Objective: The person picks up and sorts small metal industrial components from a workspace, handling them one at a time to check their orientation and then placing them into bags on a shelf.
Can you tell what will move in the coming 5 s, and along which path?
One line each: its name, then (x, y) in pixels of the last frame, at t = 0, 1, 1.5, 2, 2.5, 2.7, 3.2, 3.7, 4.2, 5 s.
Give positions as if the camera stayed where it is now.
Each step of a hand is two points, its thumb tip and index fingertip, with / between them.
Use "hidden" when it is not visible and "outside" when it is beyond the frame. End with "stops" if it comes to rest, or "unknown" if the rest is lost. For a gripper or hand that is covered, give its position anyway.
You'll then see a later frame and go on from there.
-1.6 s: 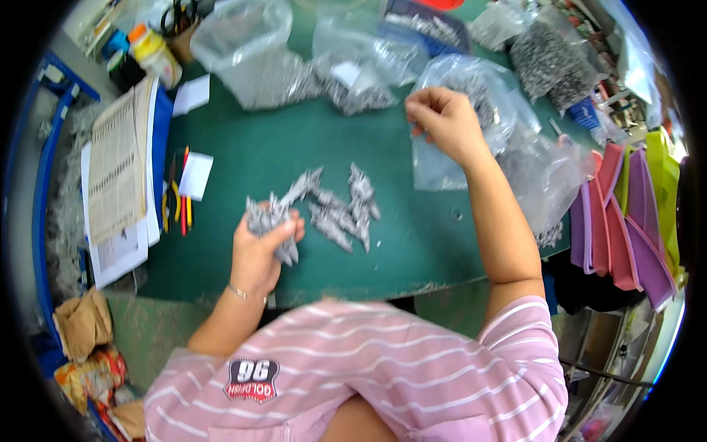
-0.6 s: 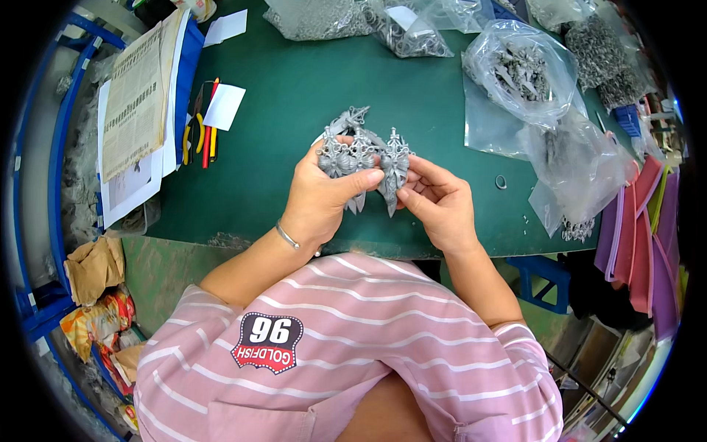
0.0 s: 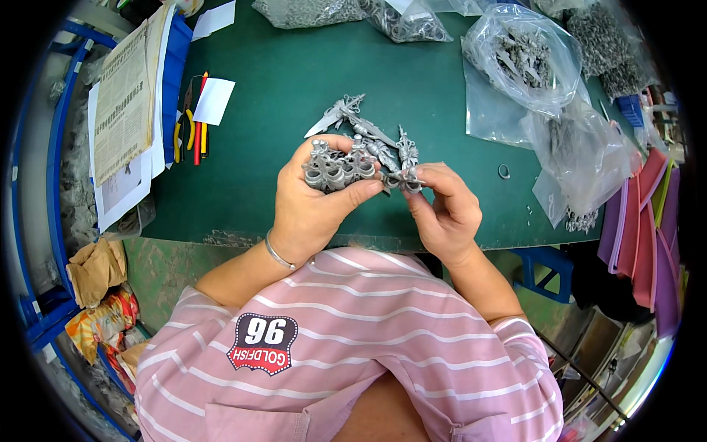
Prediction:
bunch of gray dagger-shaped metal castings: (338, 168) (334, 163) (320, 154) (323, 151) (357, 165) (355, 163) (347, 167) (322, 157) (305, 85) (534, 52)
gray dagger-shaped metal casting: (403, 180) (396, 164) (336, 184) (340, 182) hidden hidden hidden hidden hidden hidden
gray dagger-shaped metal casting: (408, 152) (408, 152) (408, 152) (413, 163) (410, 172) (404, 163) (420, 126) (346, 197) hidden hidden
gray dagger-shaped metal casting: (371, 130) (371, 130) (371, 130) (371, 130) (371, 130) (371, 130) (371, 130) (376, 118) (386, 121) (386, 121)
left hand: (376, 184)/(355, 149) (362, 166)/(349, 137) (346, 153)/(344, 142) (350, 153)/(347, 138) (377, 172)/(381, 158) (379, 174)/(378, 152) (360, 162)/(363, 141) (342, 156)/(336, 136) (332, 81)/(316, 67) (375, 113)/(373, 87)
right hand: (409, 188)/(412, 172) (440, 149)/(435, 142) (397, 187)/(406, 173) (416, 174)/(428, 146) (419, 180)/(428, 168) (411, 183)/(410, 176) (429, 165)/(439, 152) (383, 129)/(395, 116) (378, 180)/(370, 158) (554, 46)/(538, 43)

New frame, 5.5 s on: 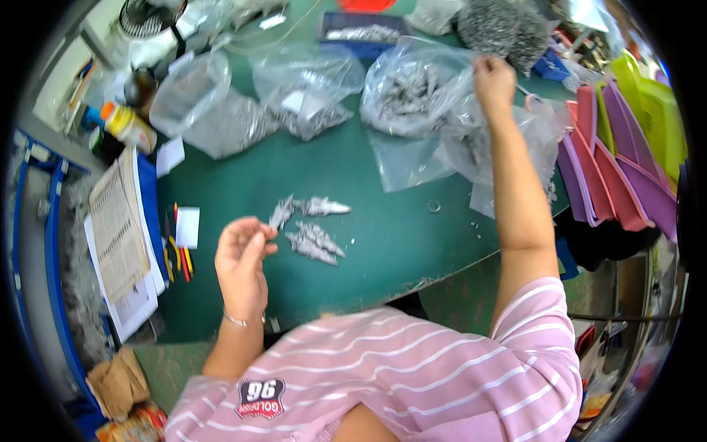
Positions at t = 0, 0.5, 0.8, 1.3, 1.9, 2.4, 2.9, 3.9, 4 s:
gray dagger-shaped metal casting: (323, 207) (319, 205) (330, 221) (333, 253) (324, 251) (306, 241) (268, 247) (284, 251) (284, 251)
left hand: (260, 234)/(255, 219) (301, 249)/(291, 229) (302, 245)/(291, 225) (324, 265)/(314, 247) (301, 250)/(303, 246) (289, 238)/(309, 233) (269, 239)/(281, 239) (295, 240)/(294, 237) (294, 239)/(295, 237)
right hand: (472, 65)/(475, 65) (334, 210)/(338, 201) (341, 217)/(332, 218) (334, 261)/(327, 250) (336, 254)/(330, 244) (326, 278)/(311, 276) (346, 240)/(347, 230) (351, 232)/(350, 217) (350, 232)/(349, 218)

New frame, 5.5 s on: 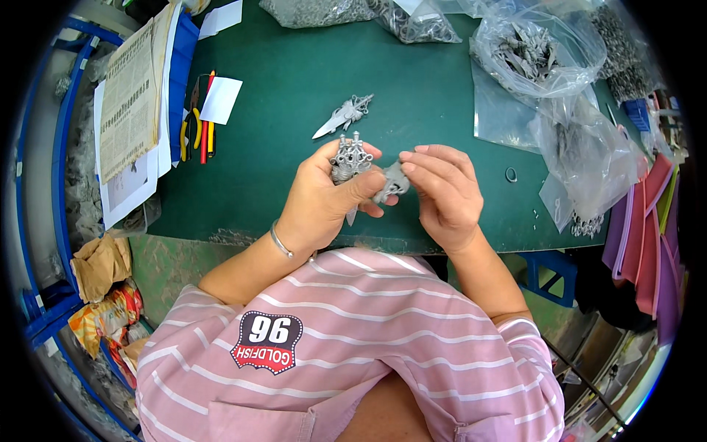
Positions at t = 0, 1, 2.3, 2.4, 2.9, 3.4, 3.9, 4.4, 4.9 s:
gray dagger-shaped metal casting: (392, 182) (309, 160) hidden hidden hidden hidden hidden hidden hidden
gray dagger-shaped metal casting: (345, 115) hidden (391, 172) (393, 174) (400, 173) (394, 170) (381, 143) hidden hidden
left hand: (386, 183)/(374, 151) (310, 140)/(312, 130) (356, 161)/(335, 129) (354, 160)/(333, 130) (363, 169)/(347, 143) (378, 183)/(358, 148) (381, 141)/(378, 131) (512, 41)/(488, 23) outside
right hand: (425, 171)/(413, 163) (337, 142)/(329, 117) (396, 183)/(395, 168) (400, 181)/(399, 166) (411, 179)/(408, 162) (410, 164)/(414, 146) (444, 168)/(440, 159) (574, 119)/(575, 116) (603, 41)/(597, 49)

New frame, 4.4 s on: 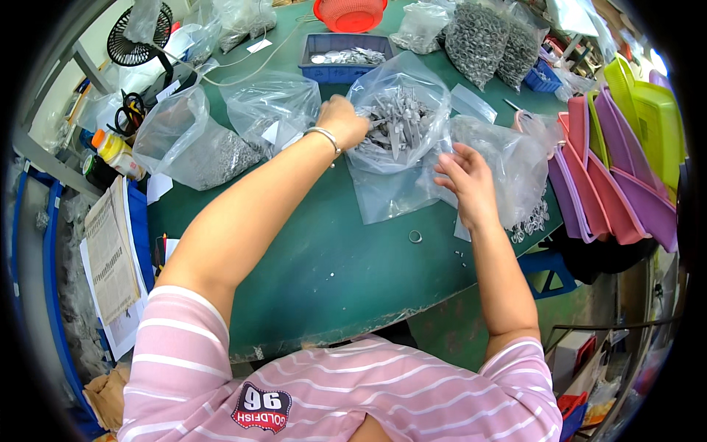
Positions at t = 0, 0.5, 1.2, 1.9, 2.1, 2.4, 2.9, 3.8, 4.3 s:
clear plastic bag of dagger-shaped castings: (398, 116) (397, 101) (330, 133) (328, 115) (328, 115) (328, 115) (328, 115) (328, 115) hidden
small metal ring: (415, 236) (415, 236) (415, 236) (448, 244) (500, 245) (486, 247) hidden hidden hidden
left hand: (367, 120)/(345, 114) (341, 63)/(347, 75) (231, 27)/(238, 27) (204, 251)/(202, 242) (206, 254)/(204, 248) (261, 260)/(260, 257) (402, 310)/(398, 305) (427, 334)/(426, 329) (430, 326)/(432, 323)
right hand: (441, 156)/(450, 147) (445, 54)/(444, 66) (391, 75)/(381, 89) (451, 243)/(451, 237) (497, 245)/(500, 239) (489, 248)/(490, 242) (489, 243)/(496, 237) (485, 251)/(488, 247) (494, 297)/(495, 294)

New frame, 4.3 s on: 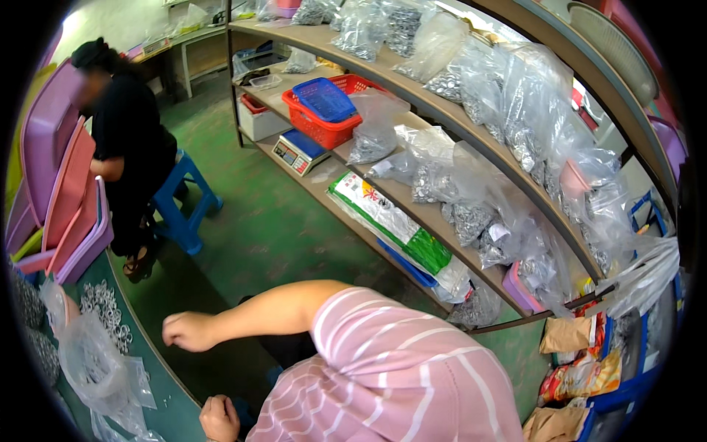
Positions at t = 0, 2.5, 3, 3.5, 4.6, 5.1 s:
clear plastic bag for oval metal caps: (453, 75) (430, 75) (430, 82) (332, 175) outside outside
batch of shiny oval metal caps: (447, 85) (424, 86) (423, 93) (339, 214) outside outside
right hand: (177, 338)/(174, 341) (435, 63)/(447, 65) (437, 64)/(438, 72) (352, 124)/(340, 152) outside outside

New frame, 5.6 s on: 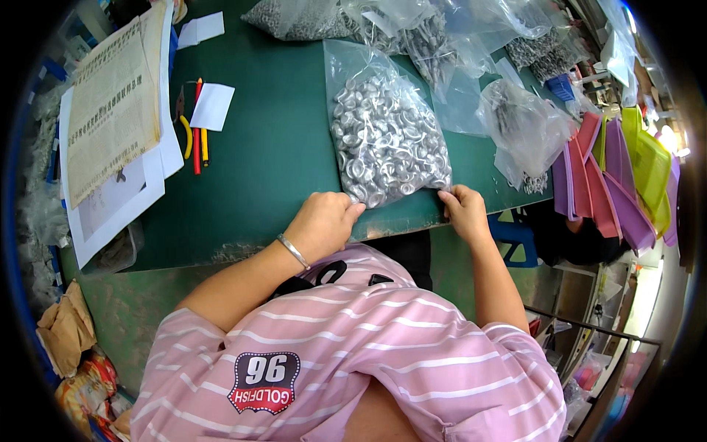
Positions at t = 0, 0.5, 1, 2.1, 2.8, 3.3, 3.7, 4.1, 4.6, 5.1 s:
clear plastic bag for oval metal caps: (384, 130) (440, 99) (446, 186) (476, 99) (288, 145) (326, 131) (260, 61) (260, 49) (271, 79) (271, 79)
batch of shiny oval metal caps: (389, 144) (420, 97) (393, 99) stops
left hand: (362, 208)/(349, 224) (356, 89)/(355, 130) (445, 303)/(402, 296) (343, 195)/(328, 141) (216, 151)/(201, 140) (231, 115)/(244, 109) (229, 61)/(223, 53) (281, 84)/(286, 68) (376, 187)/(388, 173) (383, 187)/(404, 147)
right hand: (441, 193)/(446, 201) (506, 118)/(503, 139) (420, 203)/(439, 141) (479, 110)/(462, 111) (338, 200)/(387, 89) (381, 141)/(386, 169) (340, 76)/(339, 34) (323, 97)/(314, 90) (419, 197)/(422, 183) (414, 197)/(418, 184)

